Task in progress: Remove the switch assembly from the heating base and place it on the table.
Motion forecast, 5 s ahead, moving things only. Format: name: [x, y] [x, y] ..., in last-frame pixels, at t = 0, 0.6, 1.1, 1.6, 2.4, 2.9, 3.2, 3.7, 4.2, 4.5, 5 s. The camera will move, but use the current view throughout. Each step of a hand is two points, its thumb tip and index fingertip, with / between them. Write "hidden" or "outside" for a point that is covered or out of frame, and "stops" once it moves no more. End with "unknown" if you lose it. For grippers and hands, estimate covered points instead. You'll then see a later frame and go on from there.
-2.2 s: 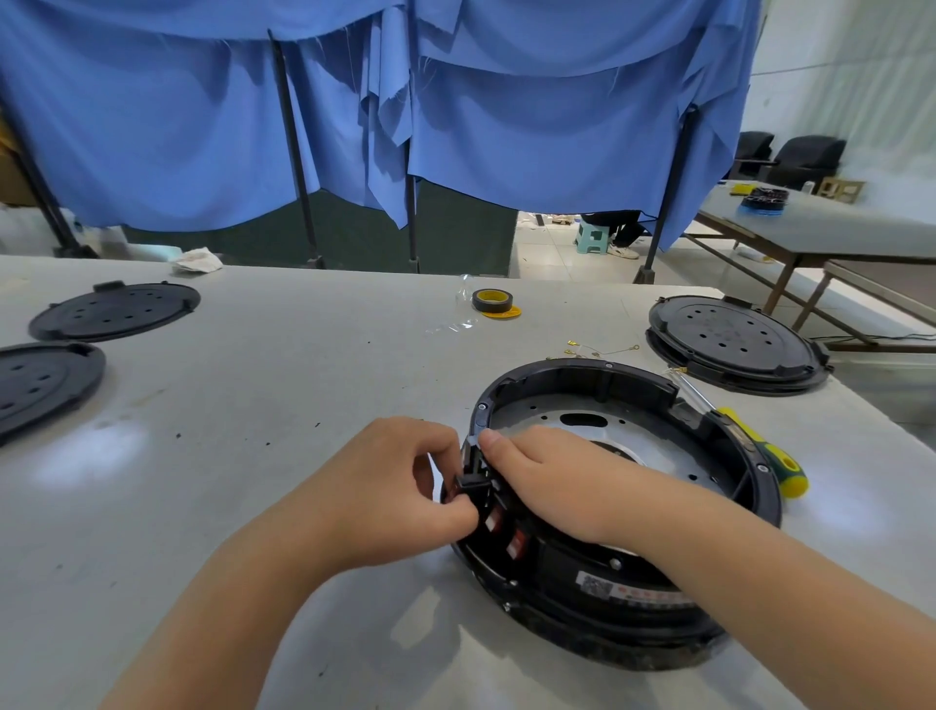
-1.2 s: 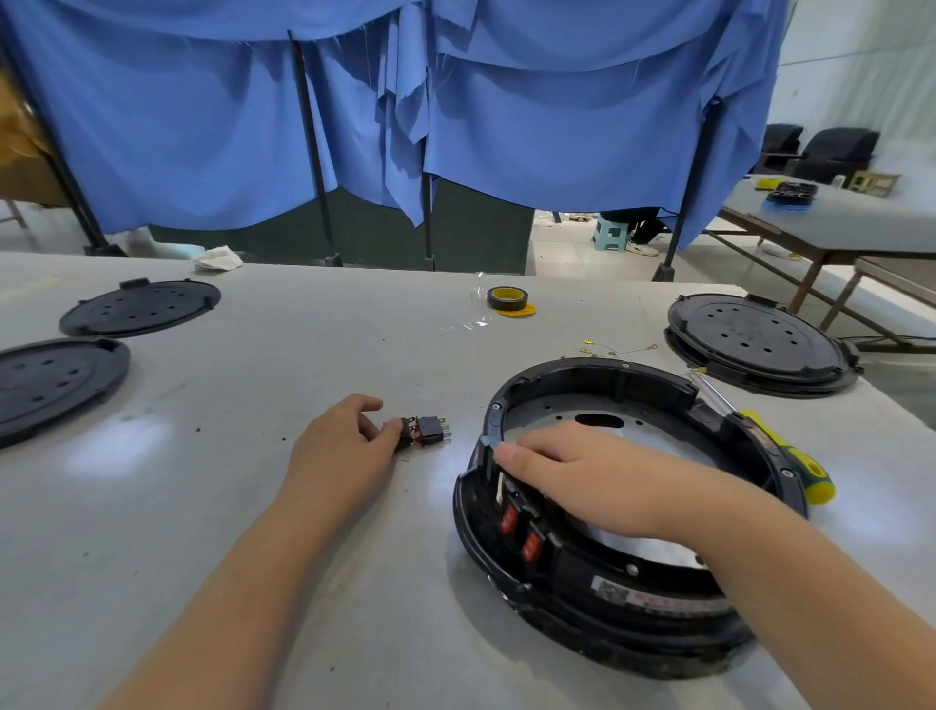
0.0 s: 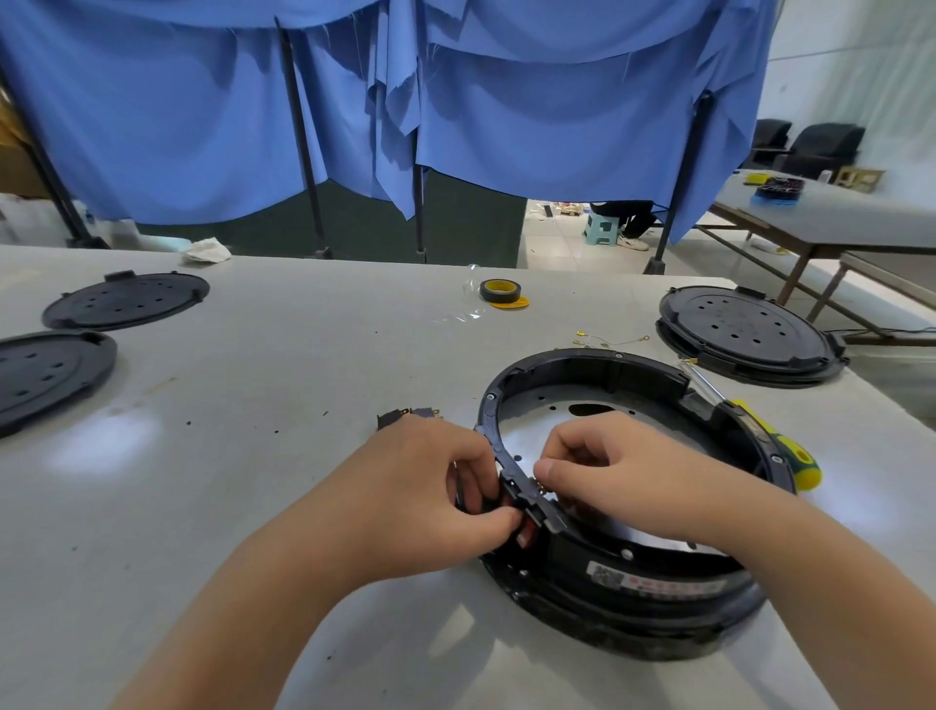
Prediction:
black switch with red rocker: [507, 504] [506, 504] [508, 500] [507, 502] [508, 499] [505, 501] [504, 502] [504, 502] [487, 498] [399, 404] [381, 444]
left hand: [520, 514]/[495, 510] [522, 518]/[490, 508] [512, 513]/[480, 512] [509, 516]/[476, 505] [511, 517]/[478, 507] [510, 525]/[478, 527] [509, 526]/[471, 521] [507, 525]/[466, 519] [474, 511]/[447, 508] [407, 412]/[402, 431] [371, 427]/[363, 447]
right hand: [524, 462]/[547, 494] [517, 467]/[544, 494] [515, 423]/[532, 486] [486, 414]/[524, 495] [483, 415]/[537, 484] [483, 415]/[543, 482] [480, 418]/[539, 489] [484, 417]/[542, 489] [483, 408]/[542, 477] [484, 408]/[547, 469] [486, 410]/[542, 468]

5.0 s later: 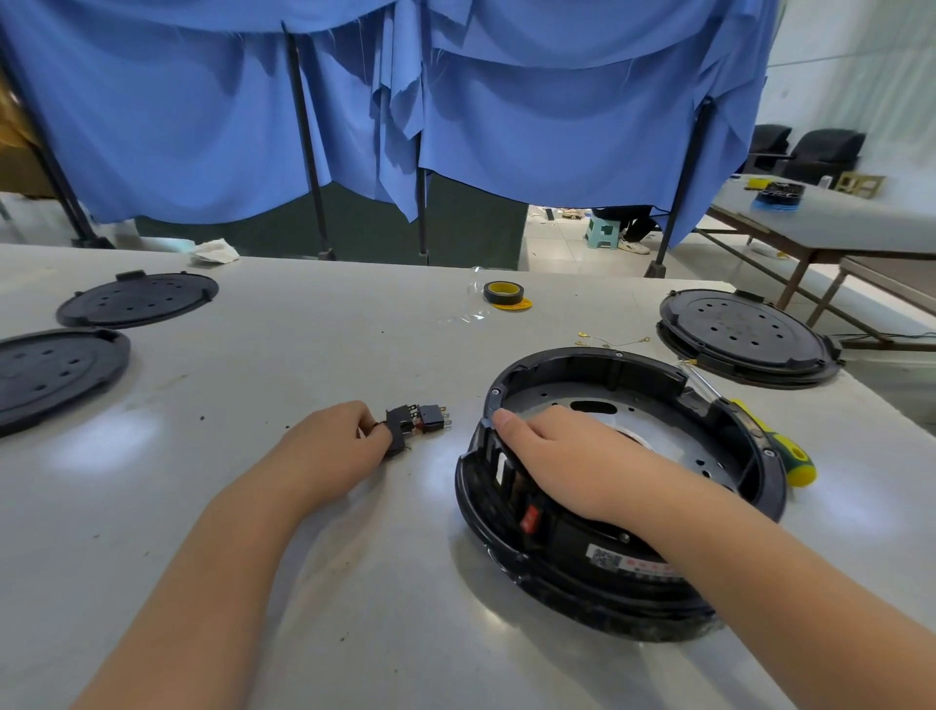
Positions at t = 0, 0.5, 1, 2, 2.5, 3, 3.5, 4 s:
black switch with red rocker: [531, 518] [531, 518] [527, 499] [528, 495] stops
left hand: [379, 423]/[371, 442] [475, 471]/[478, 477] [550, 523]/[512, 510] [536, 512]/[512, 511] [529, 509]/[492, 501] [534, 505]/[495, 503] [531, 507]/[496, 504] [537, 510]/[516, 508]
right hand: [492, 405]/[546, 462] [493, 401]/[535, 468] [534, 440]/[551, 481] [544, 468]/[571, 491] [529, 418]/[562, 464] [519, 412]/[564, 465] [506, 413]/[567, 474] [512, 415]/[571, 474]

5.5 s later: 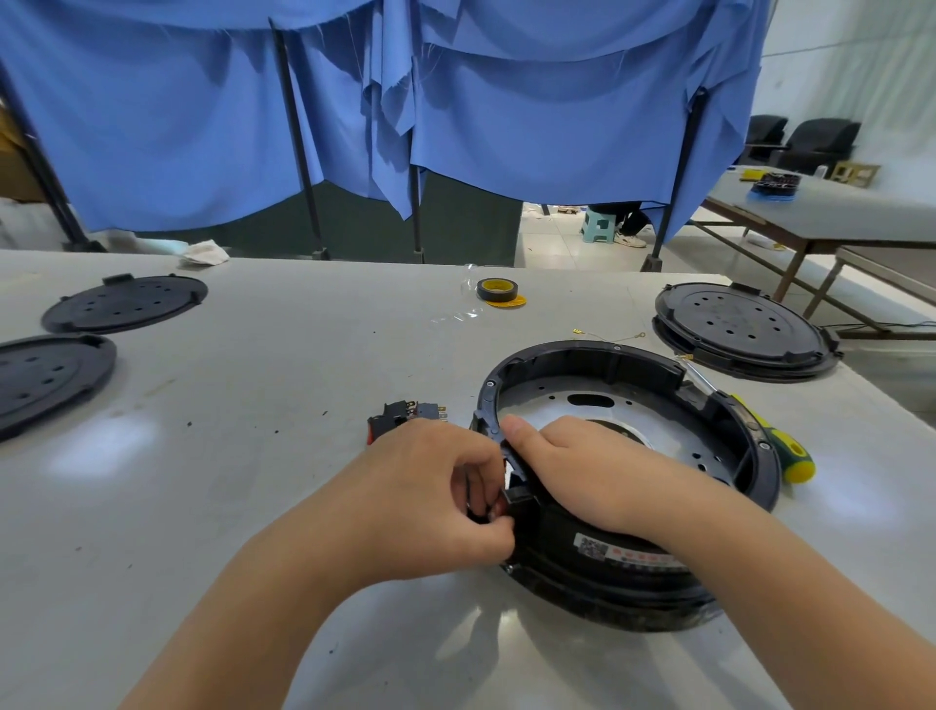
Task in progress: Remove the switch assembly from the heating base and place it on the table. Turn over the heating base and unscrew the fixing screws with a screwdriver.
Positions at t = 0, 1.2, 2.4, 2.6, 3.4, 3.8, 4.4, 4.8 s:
round black heating base with metal plate: [624, 482] [620, 483] [672, 416] [679, 348] [599, 413] [587, 458] [575, 487] [574, 488]
black switch with red rocker: [513, 499] [340, 417] [362, 413] stops
green and yellow screwdriver: [774, 439] [774, 439] [774, 439] [774, 439] [774, 439] [774, 439] [774, 439] [757, 418]
left hand: [506, 520]/[492, 516] [365, 392]/[350, 416] [631, 517]/[573, 303] [538, 398]/[487, 267] [413, 280]/[398, 349] [434, 383]/[425, 420] [427, 412]/[413, 436] [471, 396]/[489, 363]
right hand: [500, 412]/[550, 483] [499, 406]/[555, 469] [761, 282]/[770, 385] [818, 203]/[790, 316] [791, 237]/[711, 296] [708, 377]/[698, 387] [743, 365]/[734, 389] [757, 438]/[778, 419]

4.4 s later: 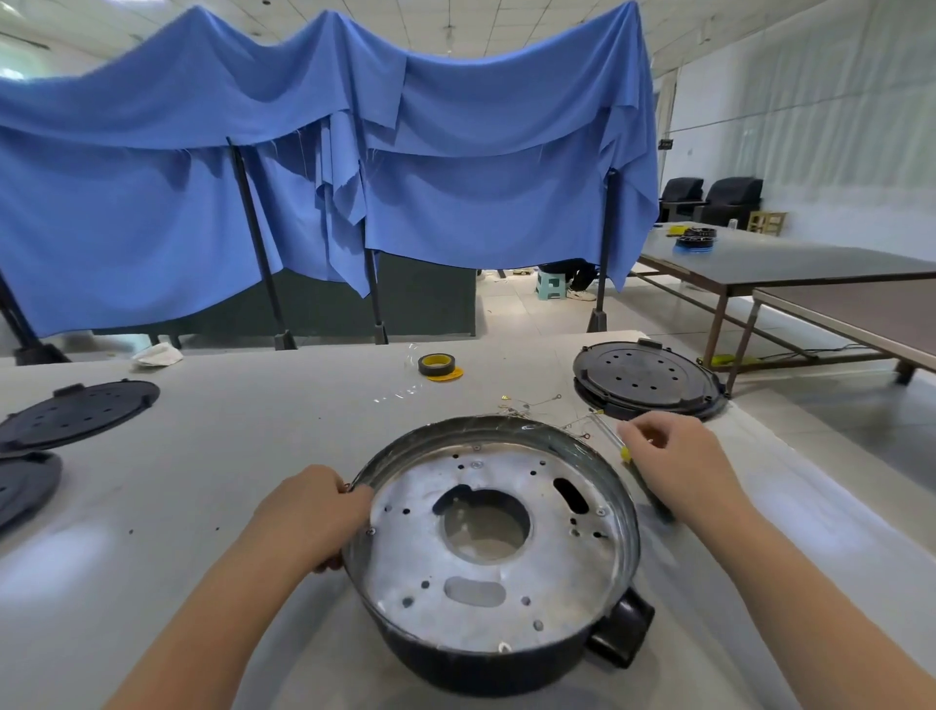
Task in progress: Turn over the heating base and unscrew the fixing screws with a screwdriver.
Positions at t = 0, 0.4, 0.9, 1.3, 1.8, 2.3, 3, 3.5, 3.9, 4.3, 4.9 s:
round black heating base with metal plate: [493, 547] [491, 548] [495, 546] [506, 557] [529, 559] [532, 561] [534, 561] [538, 560] [532, 552] [529, 554] [510, 542]
green and yellow screwdriver: [629, 460] [645, 463] [661, 387] [606, 317] [413, 400] [389, 419] [389, 422] [357, 440] [349, 429] [369, 428] [371, 423]
long silver screw: [373, 531] [373, 531] [373, 531] [373, 531] [373, 531] [373, 531] [344, 558] [332, 559] [330, 558] [347, 565] [356, 564]
left hand: [355, 493]/[342, 517] [393, 474]/[410, 441] [389, 475]/[403, 452] [369, 467]/[398, 460] [380, 470]/[410, 453] [377, 467]/[410, 452] [376, 465]/[410, 450] [384, 464]/[411, 450] [387, 453]/[411, 448] [392, 457]/[422, 451] [407, 471]/[447, 477]
right hand: [621, 420]/[620, 441] [649, 481]/[666, 461] [659, 359]/[687, 339] [651, 229]/[678, 225] [447, 329]/[464, 316] [424, 354]/[447, 335] [422, 356]/[443, 339] [383, 386]/[429, 359] [402, 376]/[381, 345] [389, 380]/[390, 360] [418, 382]/[401, 361]

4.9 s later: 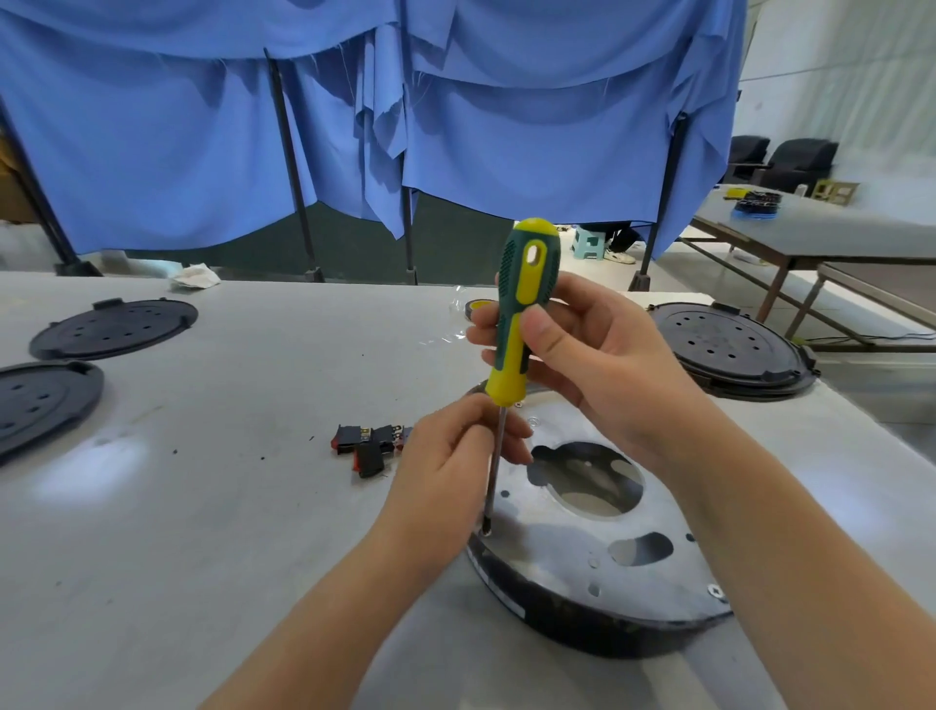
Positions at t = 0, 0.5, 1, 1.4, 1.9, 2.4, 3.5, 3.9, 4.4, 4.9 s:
green and yellow screwdriver: [512, 351] [506, 349] [506, 348] [506, 350] [502, 350] [501, 348] [508, 350] [512, 350] [504, 348] [494, 345]
left hand: [482, 419]/[532, 431] [507, 445]/[529, 430] [518, 460]/[521, 444] [524, 457]/[524, 439] [513, 467]/[519, 443] [513, 454]/[530, 431] [522, 471]/[514, 450] [516, 462]/[518, 445] [522, 464]/[495, 443] [518, 452]/[520, 433]
right hand: [524, 315]/[495, 289] [486, 353]/[492, 321] [491, 360]/[487, 325] [471, 376]/[475, 325] [484, 379]/[481, 327] [496, 365]/[475, 323] [494, 359]/[473, 328] [484, 366]/[470, 324] [478, 375]/[473, 321] [491, 369]/[479, 317]

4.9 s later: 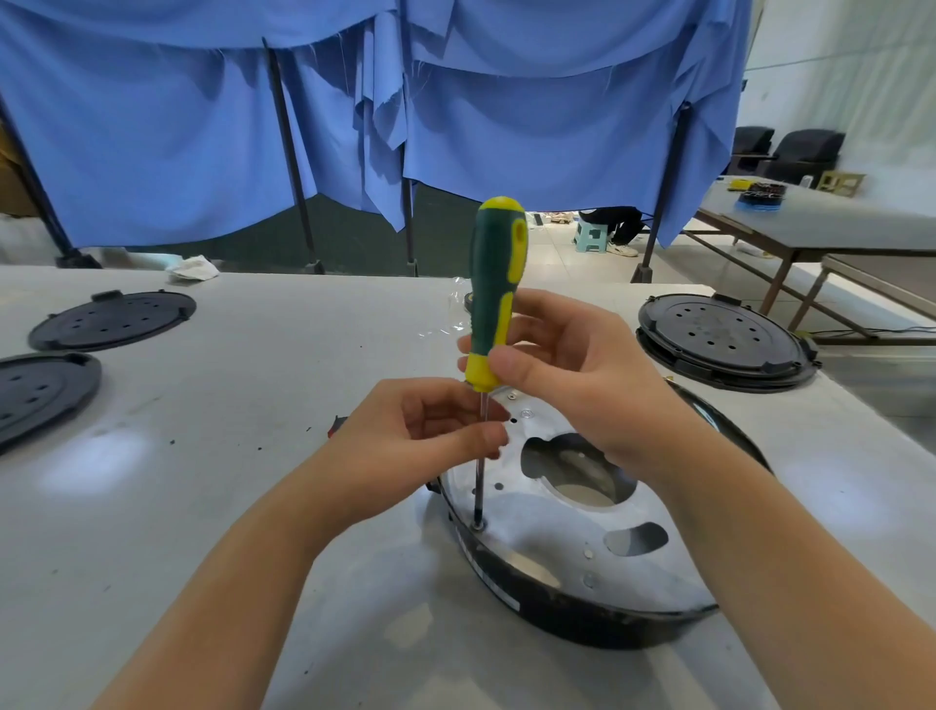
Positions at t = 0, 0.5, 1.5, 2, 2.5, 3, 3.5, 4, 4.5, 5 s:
round black heating base with metal plate: [601, 504] [601, 504] [601, 504] [601, 504] [601, 504] [601, 504] [601, 504] [601, 504] [604, 493] [605, 458]
green and yellow screwdriver: [488, 334] [513, 335] [485, 332] [542, 290] [530, 306] [532, 308] [531, 311] [547, 294] [503, 522] [524, 431]
long silver screw: [478, 527] [478, 528] [480, 528] [487, 529] [485, 505] [484, 476] [385, 452] [399, 495] stops
left hand: [512, 441]/[514, 422] [495, 440]/[519, 431] [524, 452]/[491, 440] [499, 508]/[490, 504] [502, 517]/[473, 498] [476, 449]/[472, 456] [370, 441]/[373, 450] [398, 443]/[403, 454] [456, 448]/[435, 493] [448, 454]/[452, 476]
right hand: [485, 358]/[473, 305] [505, 353]/[472, 304] [486, 354]/[465, 322] [537, 301]/[528, 268] [522, 317]/[515, 286] [522, 317]/[516, 291] [523, 317]/[521, 289] [540, 298]/[524, 276] [472, 599]/[521, 533] [503, 456]/[534, 467]

